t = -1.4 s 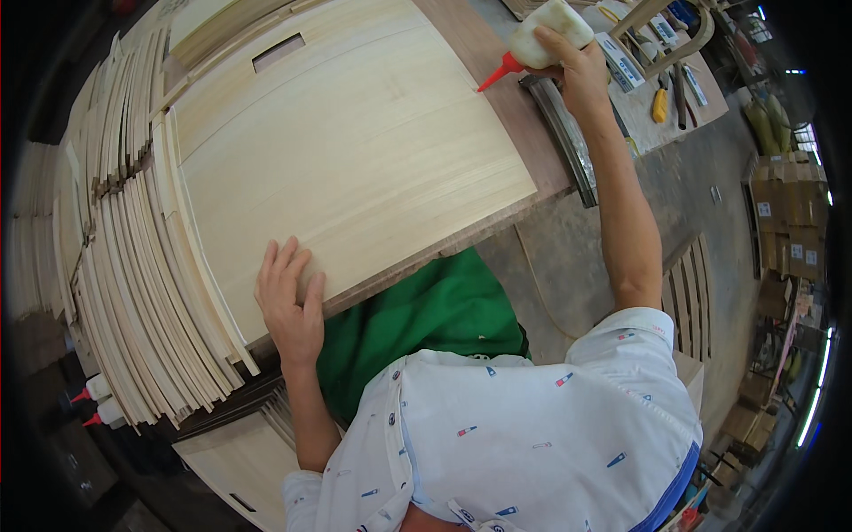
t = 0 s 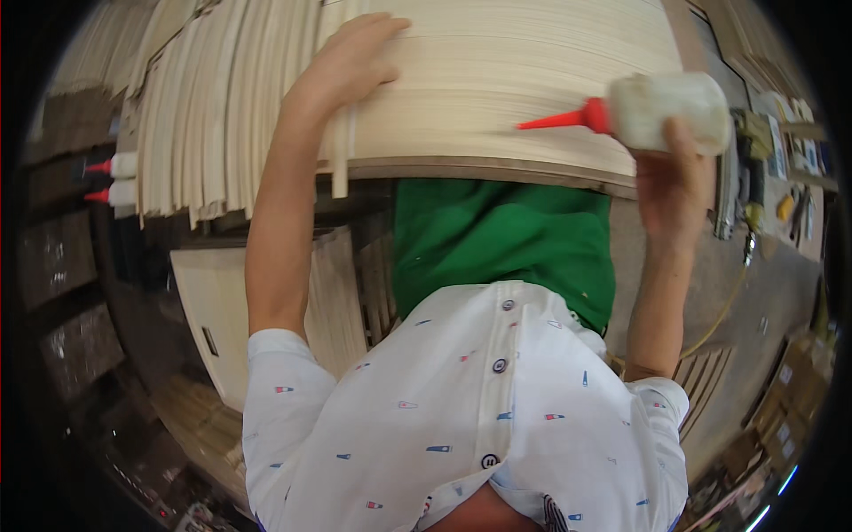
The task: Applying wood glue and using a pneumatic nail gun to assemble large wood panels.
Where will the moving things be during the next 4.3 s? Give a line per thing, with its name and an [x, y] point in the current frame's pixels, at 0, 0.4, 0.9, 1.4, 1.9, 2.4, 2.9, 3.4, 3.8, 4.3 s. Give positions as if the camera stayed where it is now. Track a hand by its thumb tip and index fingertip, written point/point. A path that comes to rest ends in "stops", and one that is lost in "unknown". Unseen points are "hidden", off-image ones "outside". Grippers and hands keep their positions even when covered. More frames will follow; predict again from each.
white glue bottle with red nozzle: [659, 113] [427, 86] [525, 94] [716, 185] [769, 245] [789, 97] [739, 89] [738, 74] stops
left hand: [388, 68]/[401, 20] [384, 68]/[398, 19] [388, 68]/[397, 20] [365, 76]/[376, 24] [369, 76]/[377, 35] unknown
right hand: [674, 118]/[665, 87] [412, 106]/[442, 57] [518, 103]/[537, 67] [714, 193]/[725, 171] [780, 253]/[782, 234] unknown

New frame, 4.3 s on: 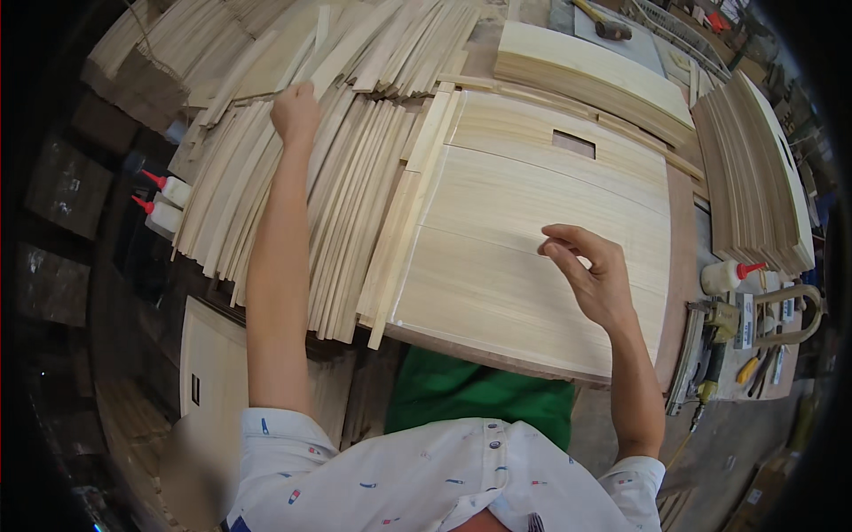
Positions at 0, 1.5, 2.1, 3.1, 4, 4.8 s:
olive pneumatic nail gun: [716, 332] [716, 332] [716, 332] [719, 341] [517, 83] [536, 103]
wide flat wood strip: [315, 47] [426, 208] [425, 205] [420, 208] [434, 220] [436, 218]
left hand: [315, 81]/[311, 93] [399, 330]/[391, 294] [395, 321]/[392, 293] [453, 142]/[451, 124] [457, 146]/[456, 126] [458, 144]/[458, 126]
right hand: [550, 248]/[548, 233] [432, 190]/[447, 171] [620, 323]/[620, 301] [717, 347]/[716, 349] [507, 70]/[515, 74] [508, 74]/[513, 78]

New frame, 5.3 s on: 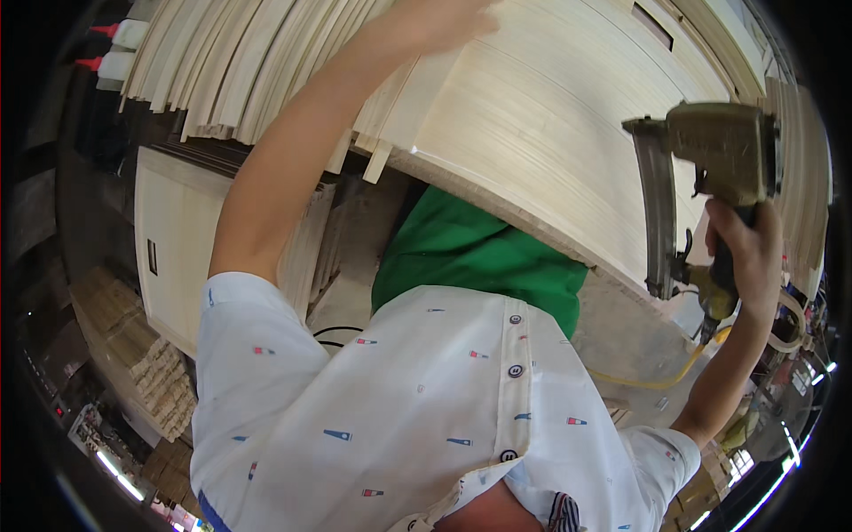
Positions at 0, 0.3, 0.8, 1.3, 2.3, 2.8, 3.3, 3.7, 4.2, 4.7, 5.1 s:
olive pneumatic nail gun: [712, 180] [687, 193] [699, 195] [715, 209] [737, 254] [759, 226] [772, 223] [762, 208] [756, 207] stops
wide flat wood strip: [442, 60] [455, 13] [485, 11] [520, 23] [561, 32] [575, 19] outside [538, 22] [518, 29] [514, 39] [515, 41]
left hand: [494, 21]/outside [413, 99]/[438, 70] [424, 115]/[457, 91] [459, 121]/[496, 103] [514, 144]/[556, 85] [490, 132]/[528, 64] [521, 89]/[532, 37] [561, 2]/outside [554, 14]/[556, 3] stops
right hand: [715, 201]/[717, 201] [685, 222]/[691, 223] [687, 226]/[689, 216] [688, 229]/[690, 217] [682, 222]/[681, 192] [714, 232]/[711, 207] [741, 242]/[741, 237] [734, 239]/[733, 238] [730, 244]/[734, 228] [731, 241]/[734, 232] [725, 247]/[731, 232]

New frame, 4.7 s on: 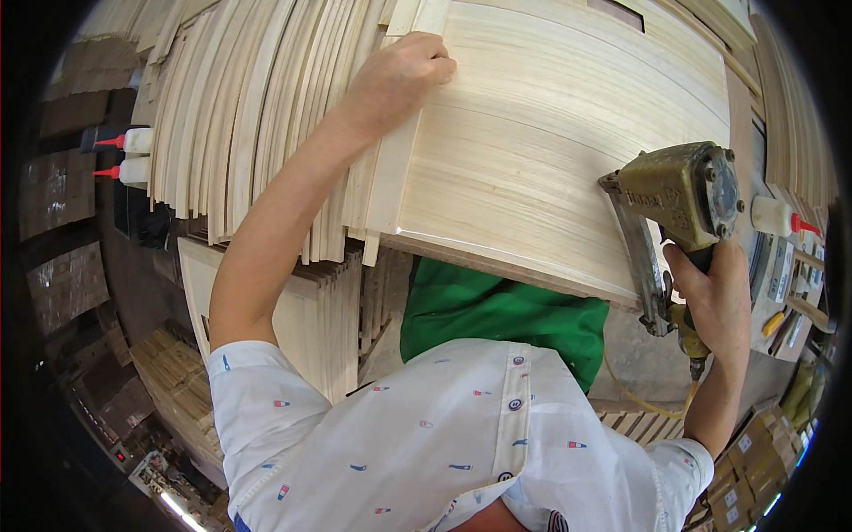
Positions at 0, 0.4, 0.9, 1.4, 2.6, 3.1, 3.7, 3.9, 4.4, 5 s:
olive pneumatic nail gun: [676, 213] [672, 212] [675, 213] [674, 212] [671, 206] [675, 10] outside outside outside [490, 18]
wide flat wood strip: [406, 124] [405, 127] [404, 130] [404, 133] [398, 146] [419, 80] stops
left hand: [441, 73]/[442, 67] [442, 73]/[445, 66] [444, 73]/[442, 66] [447, 76]/[447, 68] [447, 71]/[447, 61] [429, 29]/outside [429, 33]/outside [433, 31]/outside [431, 26]/outside [426, 20]/outside
right hand: [674, 252]/[685, 238] [668, 260]/[681, 239] [673, 250]/[685, 240] [669, 255]/[681, 233] [672, 242]/[684, 228] [676, 29]/[680, 38] outside outside outside [483, 27]/[508, 30]

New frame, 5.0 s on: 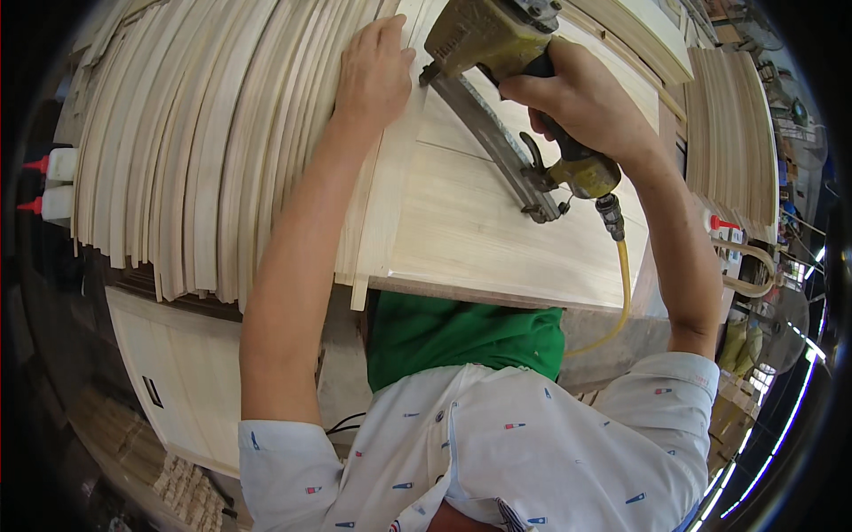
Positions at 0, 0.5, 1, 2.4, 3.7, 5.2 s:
olive pneumatic nail gun: [509, 73] [506, 123] [481, 188] [677, 271] [679, 285] [677, 286]
long thin wood strip: hidden hidden hidden [274, 57] [579, 80] [584, 37]
left hand: [407, 49]/[402, 16] [411, 47]/[399, 17] [407, 45]/[399, 16] [279, 96]/[263, 77] [536, 92]/[551, 66] [546, 17]/[553, 11]
right hand: [506, 83]/[517, 86] [515, 154]/[524, 141] [490, 242]/[497, 204] [673, 278]/[673, 279] [674, 291]/[672, 297] [675, 297]/[671, 307]

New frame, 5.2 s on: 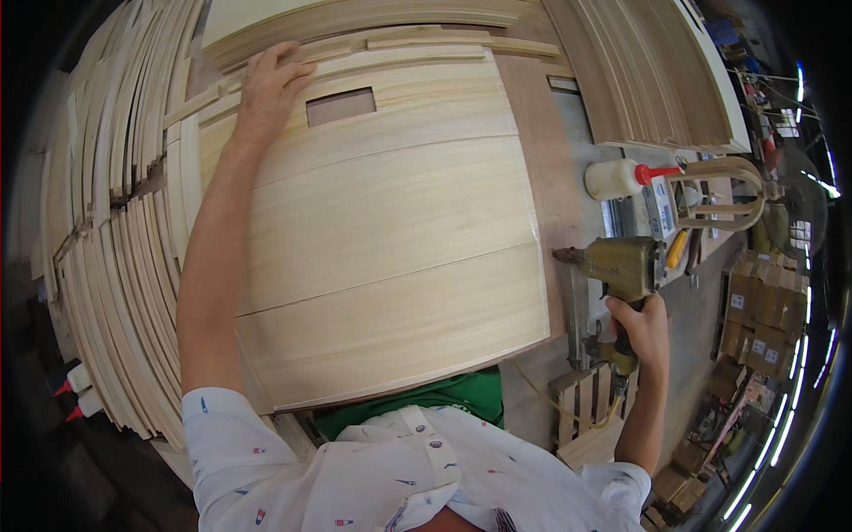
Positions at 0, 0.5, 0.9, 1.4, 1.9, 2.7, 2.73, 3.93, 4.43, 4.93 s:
olive pneumatic nail gun: [616, 282] [573, 74] [536, 56] [536, 46] [502, 28] [253, 63] [262, 57] [628, 216] [629, 224] [622, 217]
long thin wood strip: [343, 66] [342, 66] [339, 68] [346, 71] [307, 84] [313, 74] stops
left hand: [305, 73]/[310, 58] [305, 78]/[297, 57] [303, 79]/[295, 53] [292, 107]/[269, 79] [247, 144]/[220, 119] [248, 143]/[220, 120] [249, 143]/[222, 119] [221, 152]/[216, 141] [165, 342]/[152, 335] [154, 340]/[146, 332]
right hand: [614, 299]/[615, 310] [565, 86]/[570, 98] [531, 53]/[539, 67] [532, 50]/[539, 64] [495, 36]/[510, 49] [230, 64]/[239, 63] [238, 62]/[251, 59] [630, 225]/[635, 231] [627, 236]/[632, 243] [627, 229]/[631, 240]

